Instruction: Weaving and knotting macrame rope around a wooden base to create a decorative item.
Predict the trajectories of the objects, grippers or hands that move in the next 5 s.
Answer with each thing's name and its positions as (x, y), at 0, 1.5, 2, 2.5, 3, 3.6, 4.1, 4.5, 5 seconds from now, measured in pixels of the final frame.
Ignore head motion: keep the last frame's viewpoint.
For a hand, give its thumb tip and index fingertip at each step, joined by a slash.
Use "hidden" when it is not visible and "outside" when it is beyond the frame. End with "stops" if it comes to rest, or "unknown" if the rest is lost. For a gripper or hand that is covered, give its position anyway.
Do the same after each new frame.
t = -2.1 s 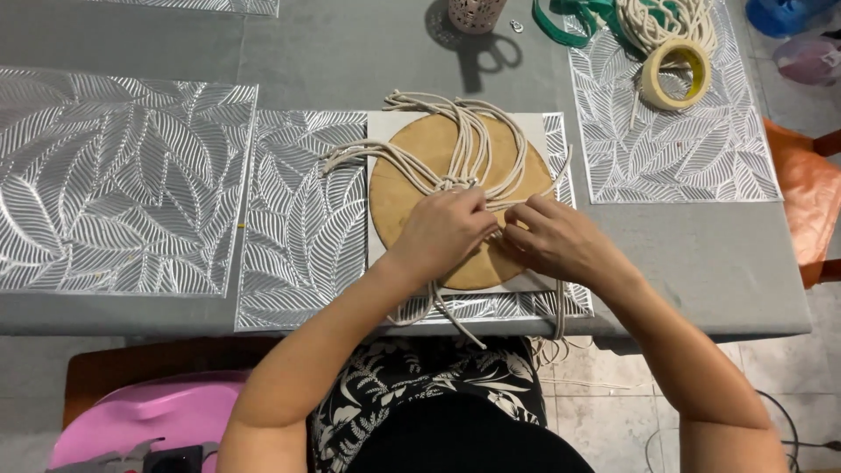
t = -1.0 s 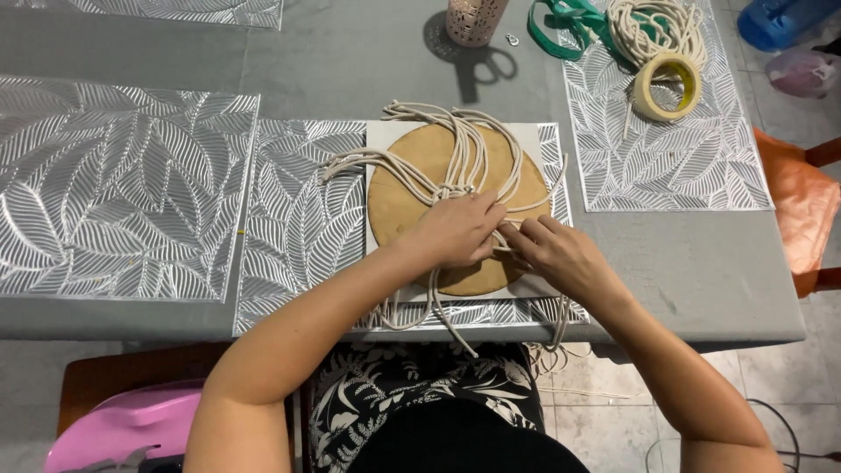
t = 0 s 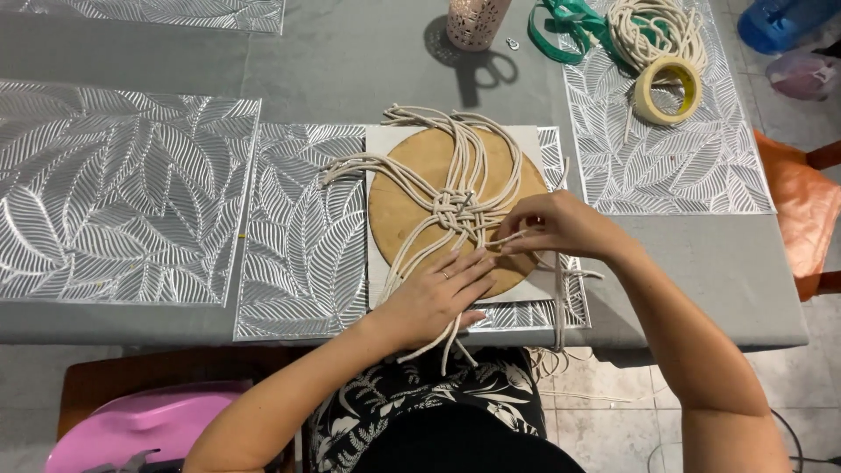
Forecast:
left hand: (487, 314)/(497, 277) (482, 325)/(493, 246) (481, 324)/(494, 246) (517, 240)/(515, 230) (513, 218)/(510, 212) (517, 197)/(501, 230) (531, 298)/(561, 253) (531, 311)/(541, 242) (527, 322)/(533, 244)
right hand: (501, 257)/(503, 240) (507, 224)/(504, 229) (516, 235)/(529, 213) (529, 228)/(540, 218) (533, 232)/(538, 215) (533, 223)/(540, 216) (528, 220)/(520, 206) (529, 222)/(528, 196) (504, 188)/(505, 178)

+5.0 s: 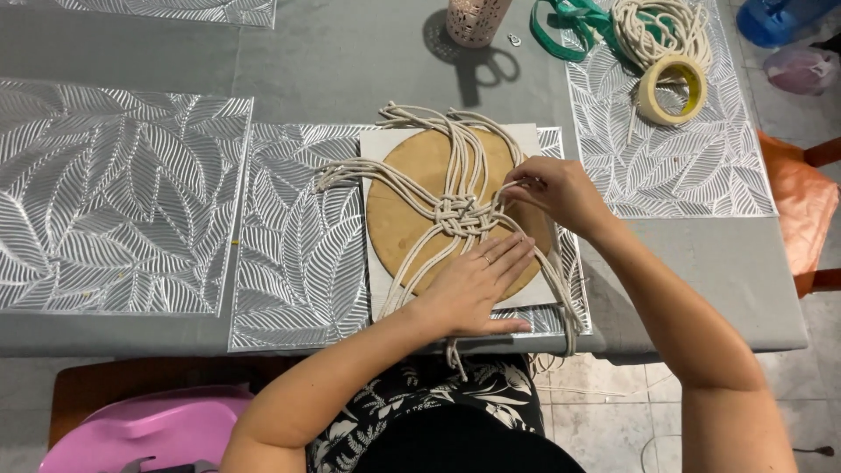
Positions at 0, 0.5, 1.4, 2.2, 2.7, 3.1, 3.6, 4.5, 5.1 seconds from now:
cream macrame rope piece: (457, 215) (457, 215) (456, 217) (457, 216) (457, 216) (456, 216) (471, 226) (471, 234) (464, 225)
left hand: (528, 333)/(534, 253) (535, 312)/(529, 238) (533, 318)/(529, 238) (534, 318)/(526, 243) (534, 318)/(528, 244) (531, 318)/(526, 245) (506, 183)/(503, 180) (488, 220)/(495, 203) (491, 210)/(497, 204)
right hand: (505, 195)/(506, 185) (505, 198)/(509, 189) (543, 192)/(542, 193) (524, 212)/(513, 201) (531, 212)/(540, 202) (546, 229)/(546, 216) (539, 260)/(524, 242) (535, 267)/(523, 253) (540, 268)/(524, 253)

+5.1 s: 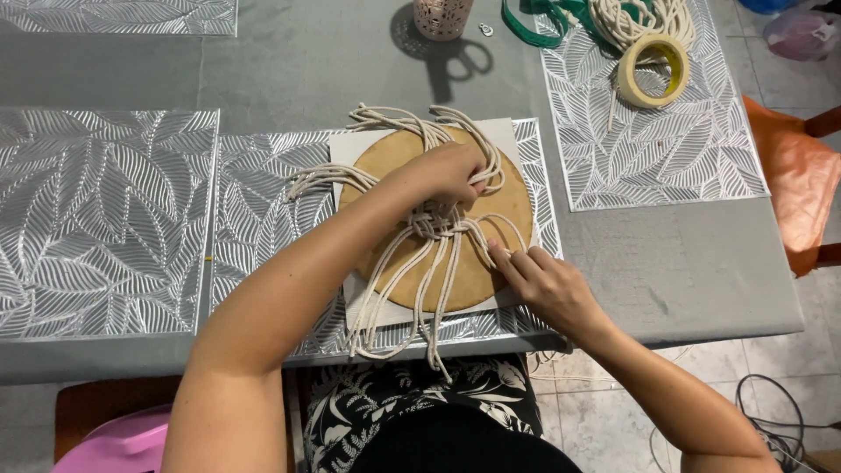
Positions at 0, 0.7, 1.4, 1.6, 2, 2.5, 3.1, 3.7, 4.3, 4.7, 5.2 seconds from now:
left hand: (464, 204)/(470, 197) (490, 190)/(504, 190) (503, 154)/(506, 152) (493, 146)/(495, 146) (471, 108)/(471, 111) (483, 210)/(477, 187) (475, 187)/(479, 174) (478, 194)/(485, 182) (479, 211)/(480, 175) (471, 194)/(490, 182) (494, 201)/(494, 194)
right hand: (513, 261)/(497, 246) (515, 263)/(499, 247) (511, 262)/(496, 247) (512, 262)/(497, 246) (527, 260)/(494, 242) (511, 266)/(495, 248) (479, 189)/(492, 207) (506, 203)/(506, 205) (492, 195)/(493, 191) (490, 202)/(493, 196) (498, 203)/(499, 195)

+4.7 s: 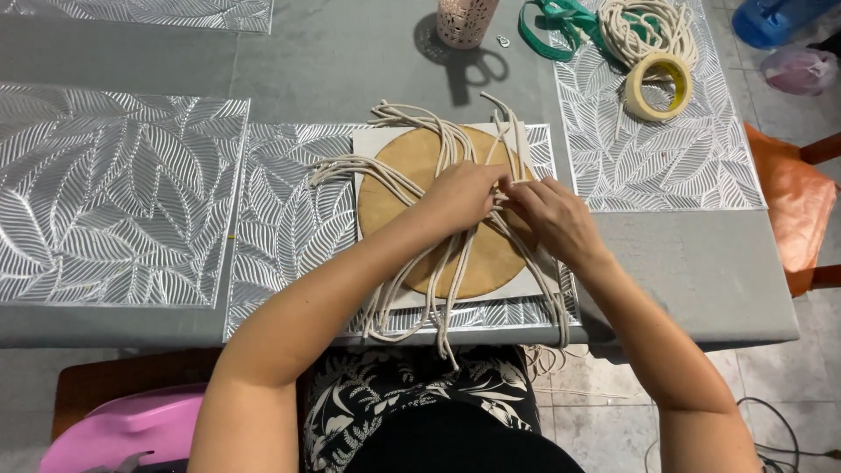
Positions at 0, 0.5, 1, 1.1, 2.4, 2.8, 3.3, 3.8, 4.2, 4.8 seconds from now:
cream macrame rope piece: (460, 226) (461, 227) (445, 210) (446, 209) (446, 209) (445, 209) (447, 209) (448, 207) (440, 205) (442, 200)
left hand: (489, 194)/(508, 185) (513, 200)/(512, 194) (578, 235)/(573, 252) (574, 263)/(566, 262) (540, 313)/(538, 230) (537, 319)/(538, 232) (540, 328)/(552, 261) (382, 324)/(339, 269) (362, 337)/(326, 272) (385, 312)/(341, 260)
right hand: (507, 202)/(510, 197) (513, 206)/(515, 197) (506, 208)/(504, 198) (497, 198)/(497, 188) (489, 199)/(481, 189) (448, 196)/(444, 188) (491, 180)/(493, 170) (494, 184)/(509, 123) (508, 227)/(536, 192) (505, 260)/(547, 207)

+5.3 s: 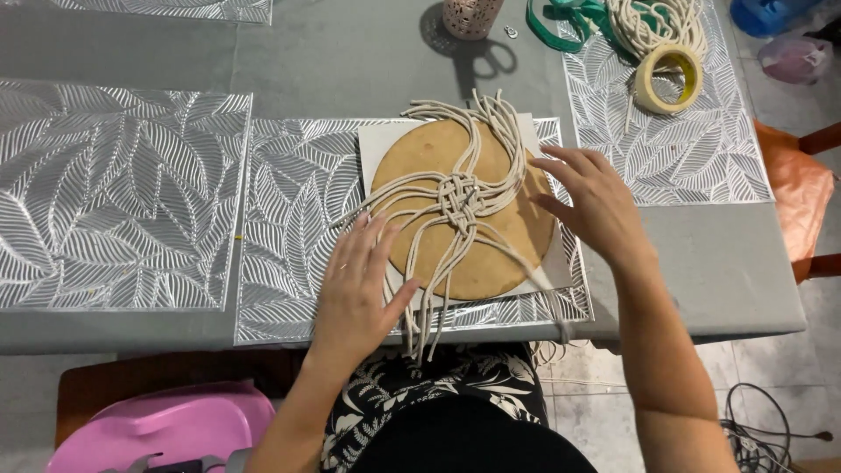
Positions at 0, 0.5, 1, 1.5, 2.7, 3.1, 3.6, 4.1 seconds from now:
left hand: (424, 282)/(398, 227) (483, 244)/(466, 180) (485, 241)/(465, 177) (466, 261)/(453, 211) (483, 307)/(489, 246) (487, 295)/(486, 249) (488, 300)/(480, 235) (489, 301)/(477, 232)
right hand: (533, 198)/(528, 165) (497, 199)/(507, 177) (589, 202)/(594, 197) (505, 230)/(512, 218) (486, 202)/(487, 193) (484, 206)/(484, 196) (505, 230)/(507, 243) (573, 286)/(579, 278)

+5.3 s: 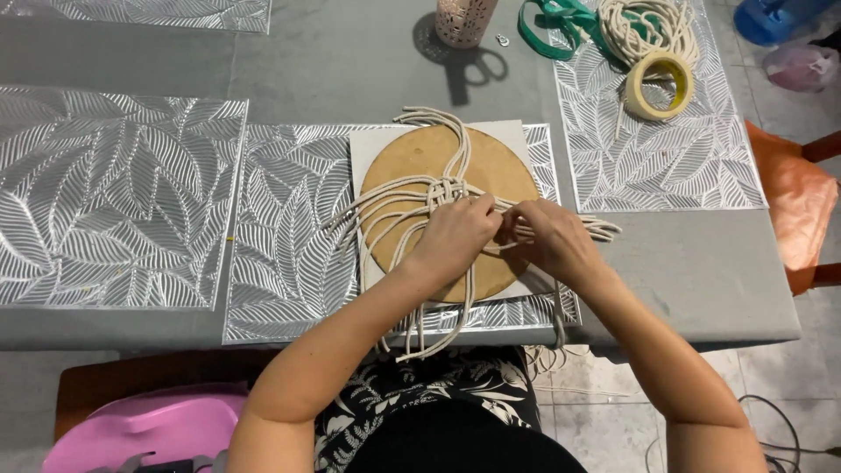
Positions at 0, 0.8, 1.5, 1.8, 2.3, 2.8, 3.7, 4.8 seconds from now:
left hand: (485, 222)/(485, 226) (481, 199)/(470, 243) (527, 332)/(545, 269) (504, 335)/(527, 268) (497, 349)/(524, 276) (506, 316)/(512, 246) (364, 221)/(374, 212) (433, 156)/(427, 159)
right hand: (508, 248)/(509, 223) (503, 242)/(504, 229) (504, 246)/(503, 235) (511, 247)/(500, 229) (490, 201)/(487, 201) (498, 213)/(492, 209) (482, 234)/(479, 233) (463, 309)/(454, 300)

